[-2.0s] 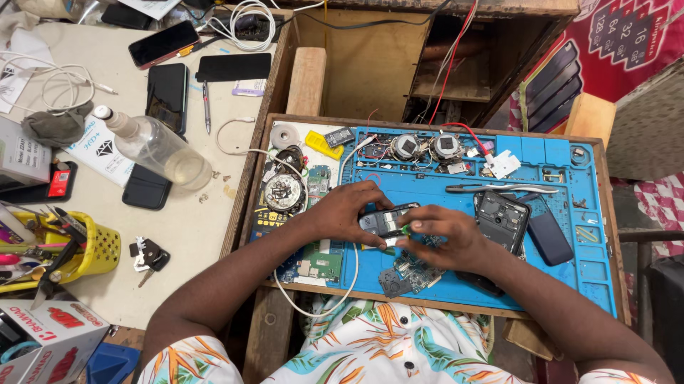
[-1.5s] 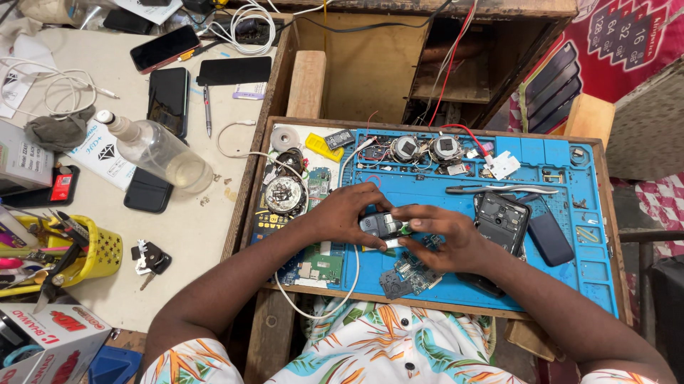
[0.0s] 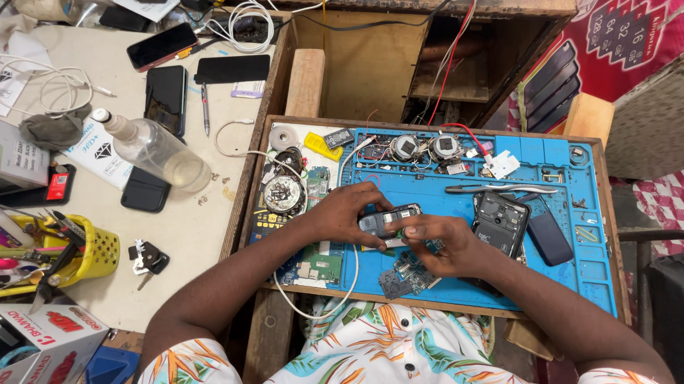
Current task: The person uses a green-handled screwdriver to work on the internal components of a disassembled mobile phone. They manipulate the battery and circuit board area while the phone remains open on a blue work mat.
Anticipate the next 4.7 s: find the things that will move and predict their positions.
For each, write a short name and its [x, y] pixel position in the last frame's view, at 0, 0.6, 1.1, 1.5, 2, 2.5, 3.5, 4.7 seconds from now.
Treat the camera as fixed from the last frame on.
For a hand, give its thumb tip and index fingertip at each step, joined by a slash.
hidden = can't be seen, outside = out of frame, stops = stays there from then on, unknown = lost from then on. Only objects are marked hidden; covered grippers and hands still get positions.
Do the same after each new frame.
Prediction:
green-handled screwdriver: [405, 231] [403, 233] [403, 228] [405, 228] [404, 227] [408, 220] [405, 228] [527, 149]
right hand: [409, 244]/[408, 231] [410, 242]/[409, 230] [405, 241]/[409, 223] [408, 244]/[415, 225] [408, 242]/[412, 223] [412, 237]/[419, 215] [408, 239]/[411, 223] [520, 153]/[566, 139]

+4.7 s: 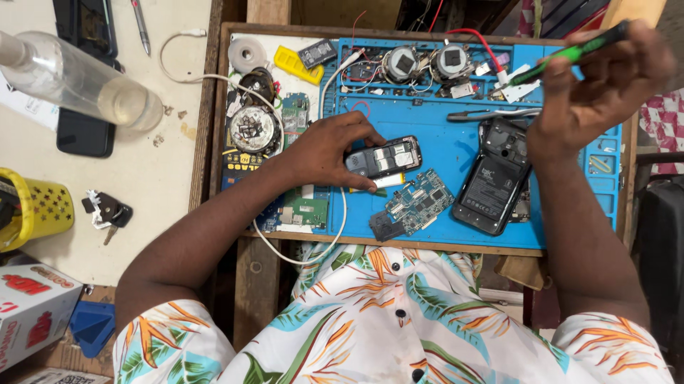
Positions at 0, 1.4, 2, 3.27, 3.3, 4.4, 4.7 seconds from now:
green-handled screwdriver: [566, 55] [544, 58] [546, 59] [511, 72] [514, 72] [519, 72] [547, 64]
right hand: [555, 62]/[627, 40] [530, 63]/[586, 46] [530, 67]/[584, 46] [498, 73]/[547, 63] [501, 72]/[550, 63] [506, 73]/[555, 65] [539, 65]/[589, 58]

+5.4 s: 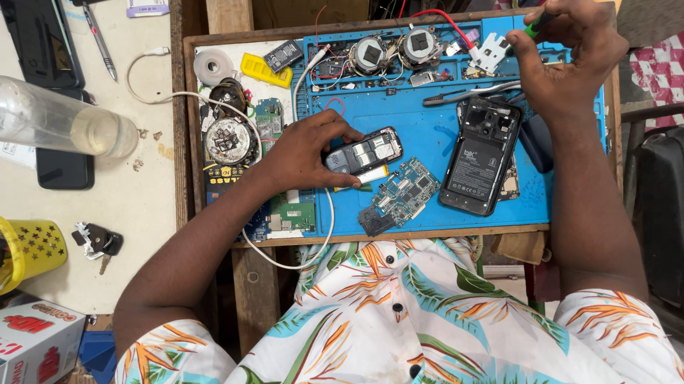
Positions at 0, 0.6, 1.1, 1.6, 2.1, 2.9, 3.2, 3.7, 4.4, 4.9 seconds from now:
green-handled screwdriver: [531, 29] [538, 21] [550, 18] [543, 20] [528, 27] [546, 27] [511, 39] [539, 30] [558, 39] [587, 38]
silver-white metal shield plate: [491, 52] [492, 56] [492, 55] [486, 58] [503, 64] [521, 71] [520, 71] [520, 71] [538, 68] [540, 64]
red cable with white plug: [444, 14] [447, 17] [447, 17] [459, 15] hidden hidden hidden hidden hidden hidden
right hand: [518, 33]/[546, 13] [529, 31]/[570, 2] [539, 23]/[574, 4] [532, 28]/[574, 8] [516, 26]/[552, 14] [536, 27]/[571, 9] [502, 38]/[530, 26] [534, 44]/[573, 15] [573, 33]/[616, 25] [612, 34]/[632, 36]

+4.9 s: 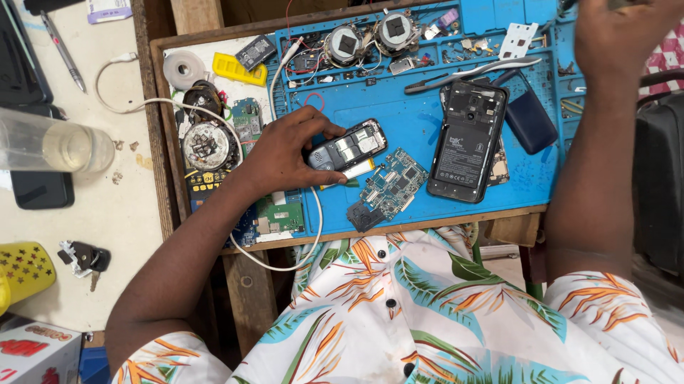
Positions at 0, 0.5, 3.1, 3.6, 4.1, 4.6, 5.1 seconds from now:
green-handled screwdriver: [566, 4] [566, 10] hidden hidden hidden [338, 52] [334, 59]

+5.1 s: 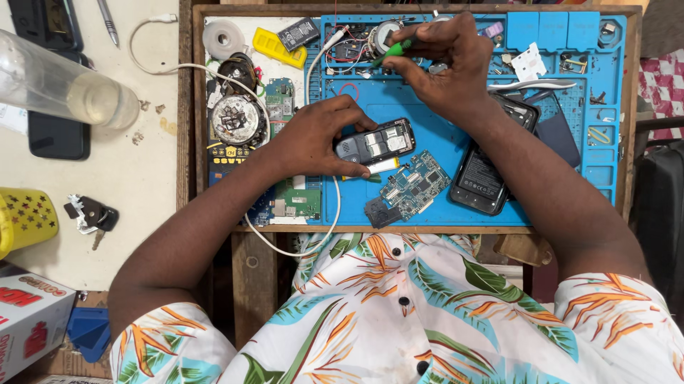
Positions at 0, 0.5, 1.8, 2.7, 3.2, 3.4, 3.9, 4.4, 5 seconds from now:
green-handled screwdriver: [393, 50] [403, 47] [385, 55] [374, 57] [375, 57] [370, 61] [378, 58] stops
right hand: [392, 61]/[426, 34] [400, 57]/[435, 30] [392, 63]/[426, 43] [391, 58]/[420, 42] [390, 61]/[420, 44] [382, 67]/[412, 52] [391, 61]/[423, 43] stops

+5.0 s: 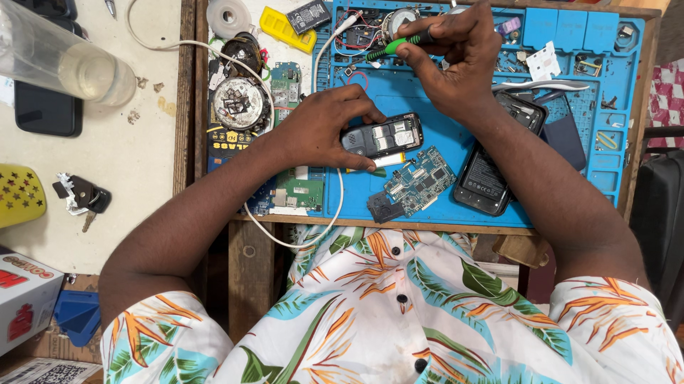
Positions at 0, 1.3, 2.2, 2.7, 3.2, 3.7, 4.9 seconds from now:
left hand: [371, 172]/[377, 122] [337, 102]/[349, 81] [337, 111]/[351, 83] stops

